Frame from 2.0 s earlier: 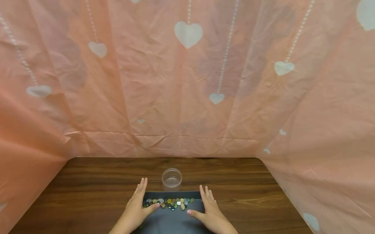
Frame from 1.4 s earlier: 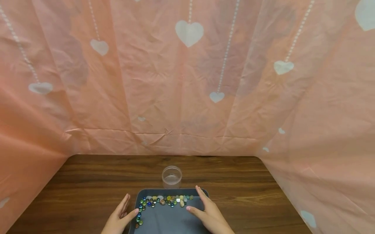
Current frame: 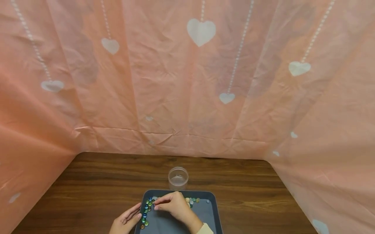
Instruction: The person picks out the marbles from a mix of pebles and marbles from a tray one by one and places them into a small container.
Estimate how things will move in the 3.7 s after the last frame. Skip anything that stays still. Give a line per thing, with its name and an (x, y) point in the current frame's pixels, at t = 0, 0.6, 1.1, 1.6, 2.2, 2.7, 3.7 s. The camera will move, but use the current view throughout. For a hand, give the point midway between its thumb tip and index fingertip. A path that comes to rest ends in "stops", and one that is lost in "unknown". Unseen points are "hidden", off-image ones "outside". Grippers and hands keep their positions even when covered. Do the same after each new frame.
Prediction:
yellow glass marble: (146, 224) (146, 224) hidden hidden hidden (156, 194) (174, 175)
right hand: (157, 206) (149, 218) (147, 222) (148, 224) (150, 215) (161, 192) (180, 174)

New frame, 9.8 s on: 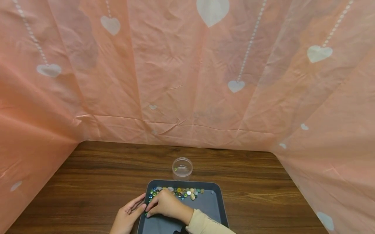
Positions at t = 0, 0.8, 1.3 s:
green glass marble: (147, 214) (166, 177) (179, 165)
right hand: (149, 213) (170, 176) (184, 164)

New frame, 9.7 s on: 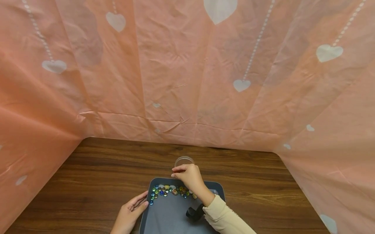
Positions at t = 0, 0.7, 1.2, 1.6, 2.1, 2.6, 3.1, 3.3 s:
blue glass marble: (151, 203) (151, 203) (151, 203) (151, 203) (151, 203) (165, 179) (181, 165) (185, 164)
right hand: (174, 173) (158, 199) (155, 203) (153, 204) (153, 203) (169, 176) (186, 163) (189, 161)

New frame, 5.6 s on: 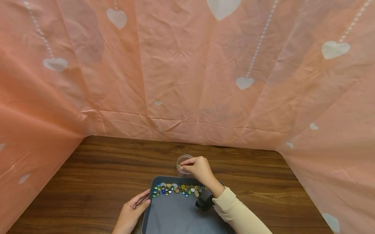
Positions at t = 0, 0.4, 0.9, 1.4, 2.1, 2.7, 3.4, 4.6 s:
green glass marble: (155, 196) (155, 196) (155, 196) (155, 196) (154, 199) (156, 190) (174, 172) hidden
right hand: (184, 166) (176, 175) (162, 191) (158, 195) (156, 198) (160, 189) (179, 170) unknown

